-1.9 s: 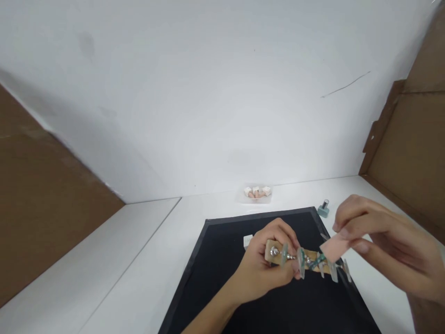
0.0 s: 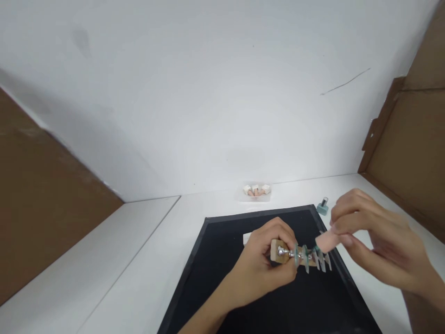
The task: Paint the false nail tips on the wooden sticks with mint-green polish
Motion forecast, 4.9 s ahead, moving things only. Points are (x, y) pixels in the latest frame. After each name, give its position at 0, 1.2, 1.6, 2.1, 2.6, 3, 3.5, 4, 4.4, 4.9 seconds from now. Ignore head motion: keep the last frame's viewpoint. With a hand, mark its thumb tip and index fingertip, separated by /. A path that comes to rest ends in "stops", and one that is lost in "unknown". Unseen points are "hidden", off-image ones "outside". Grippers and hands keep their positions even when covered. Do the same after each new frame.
wooden stand with false nail tips: (299, 256) (299, 252) (298, 251) (298, 255) (301, 256) (303, 259) (304, 259) (302, 261) (302, 261) (305, 275)
left hand: (292, 264)/(296, 259) (296, 258)/(298, 256) (296, 258)/(297, 257) (296, 259)/(294, 255) (302, 261)/(293, 256) (302, 256)/(291, 254) (298, 254)/(288, 252) (294, 254)/(288, 252) (294, 256)/(288, 253) (292, 269)/(283, 261)
right hand: (336, 233)/(331, 246) (328, 228)/(322, 242) (330, 232)/(327, 250) (327, 232)/(326, 247) (329, 232)/(326, 243) (329, 234)/(326, 246) (329, 235)/(326, 249) (333, 236)/(329, 249) (338, 233)/(331, 248) (328, 233)/(325, 242)

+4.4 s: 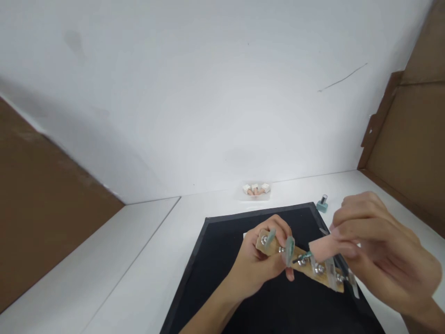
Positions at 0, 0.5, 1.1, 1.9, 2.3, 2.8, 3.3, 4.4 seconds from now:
wooden stand with false nail tips: (301, 263) (305, 277) (305, 275) (304, 269) (305, 267) (305, 265) (302, 264) (301, 262)
pink-handled nail polish brush: (325, 248) (318, 244) (325, 242) (321, 226) (327, 235) (322, 238) (332, 248) (323, 248)
left hand: (293, 257)/(287, 254) (291, 271)/(282, 262) (296, 275)/(289, 265) (300, 268)/(292, 266) (301, 269)/(292, 263) (304, 269)/(292, 261) (302, 273)/(296, 264) (295, 269)/(300, 262)
right hand: (338, 235)/(331, 250) (327, 233)/(324, 243) (329, 227)/(329, 240) (331, 220)/(329, 237) (330, 222)/(330, 240) (327, 225)/(329, 244) (329, 230)/(331, 251) (325, 230)/(335, 249)

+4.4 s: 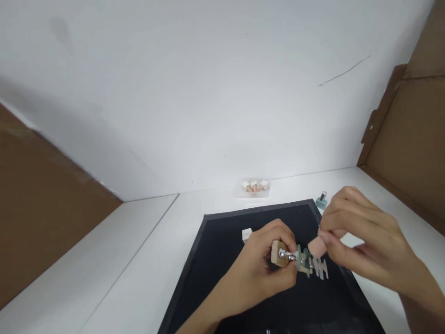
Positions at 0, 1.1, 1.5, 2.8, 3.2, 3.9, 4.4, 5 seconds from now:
wooden stand with false nail tips: (296, 259) (298, 259) (298, 259) (301, 255) (299, 252) (295, 244) (300, 255) (301, 267)
pink-handled nail polish brush: (318, 246) (319, 236) (325, 232) (318, 228) (322, 234) (323, 236) (317, 235) (322, 233)
left hand: (290, 266)/(295, 260) (297, 268)/(292, 263) (294, 259)/(286, 260) (293, 249)/(285, 247) (295, 246)/(283, 245) (299, 241)/(288, 241) (301, 250)/(291, 248) (295, 257)/(289, 254)
right hand: (321, 228)/(331, 247) (324, 221)/(329, 246) (329, 220)/(336, 246) (322, 215)/(328, 234) (324, 218)/(329, 239) (321, 220)/(327, 239) (319, 218)/(321, 239) (320, 211)/(325, 236)

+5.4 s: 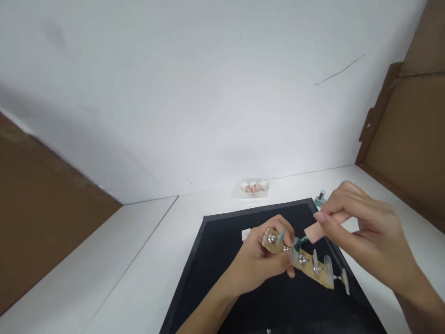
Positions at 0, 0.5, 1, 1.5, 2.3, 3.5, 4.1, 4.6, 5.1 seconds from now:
wooden stand with false nail tips: (301, 261) (301, 261) (302, 264) (299, 278) (295, 268) (296, 260) (295, 260) (289, 274) (294, 269)
pink-handled nail polish brush: (318, 230) (318, 224) (323, 238) (322, 209) (301, 217) (292, 217) (300, 206) (318, 215) (307, 221)
left hand: (300, 255)/(291, 252) (301, 259)/(292, 254) (301, 261)/(293, 258) (286, 252)/(282, 247) (279, 234)/(278, 227) (277, 233)/(275, 227) (275, 235)/(274, 231) (274, 238)/(276, 233) (278, 234)/(279, 235)
right hand: (318, 210)/(322, 234) (319, 210)/(324, 230) (316, 220)/(327, 239) (320, 196)/(319, 207) (299, 219)/(296, 213) (290, 224)/(296, 221) (303, 213)/(302, 210) (321, 219)/(310, 214) (315, 224)/(299, 225)

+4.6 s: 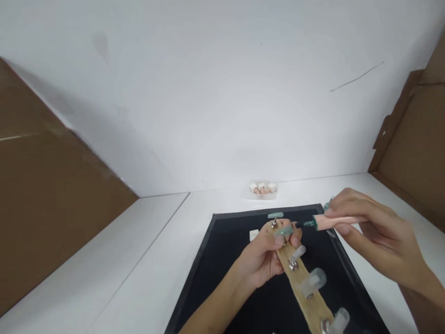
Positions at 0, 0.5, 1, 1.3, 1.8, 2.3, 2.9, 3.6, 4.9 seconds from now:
wooden stand with false nail tips: (299, 276) (304, 272) (286, 229) (288, 227) (288, 227) (289, 227) (298, 245) (308, 272) (308, 272)
pink-handled nail polish brush: (330, 222) (319, 226) (339, 221) (330, 229) (329, 241) (328, 241) (342, 217) (316, 227) (314, 228)
left hand: (285, 240)/(286, 235) (289, 237)/(289, 238) (280, 232)/(276, 234) (285, 235)/(283, 235) (282, 230)/(280, 231) (285, 230)/(281, 232) (288, 234)/(282, 232) (298, 235)/(300, 239) (298, 236)/(300, 239)
right hand: (332, 226)/(322, 220) (326, 230)/(311, 229) (353, 221)/(338, 218) (328, 235)/(321, 229) (327, 245)/(316, 245) (330, 244)/(316, 244) (344, 228)/(334, 217) (325, 227)/(316, 234) (326, 226)/(313, 235)

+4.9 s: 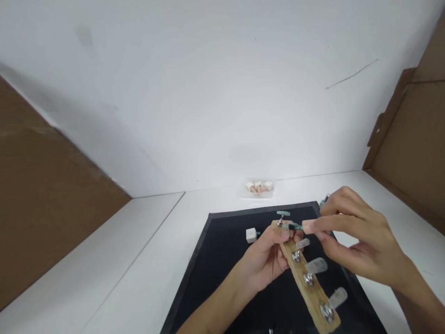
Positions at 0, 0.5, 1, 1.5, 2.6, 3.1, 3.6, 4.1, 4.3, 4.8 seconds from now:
wooden stand with false nail tips: (303, 270) (302, 274) (301, 281) (300, 282) (303, 274) (304, 270) (302, 268) (300, 265) (299, 262) (301, 266)
pink-handled nail polish brush: (309, 226) (317, 228) (324, 225) (327, 234) (333, 240) (334, 242) (332, 242) (330, 253) (323, 240) (326, 235)
left hand: (293, 234)/(295, 237) (290, 235)/(292, 232) (294, 249)/(290, 248) (292, 252)/(288, 251) (304, 267)/(293, 262) (302, 271)/(295, 264) (295, 278)/(297, 272) (292, 274)/(295, 266) (297, 278)/(294, 263) (299, 262)/(289, 257)
right hand: (321, 224)/(308, 233) (327, 225)/(312, 236) (335, 224)/(321, 232) (336, 232)/(324, 243) (338, 235)/(332, 248) (342, 235)/(331, 250) (340, 236)/(329, 250) (341, 240)/(328, 259) (336, 237)/(327, 254) (338, 234)/(324, 250)

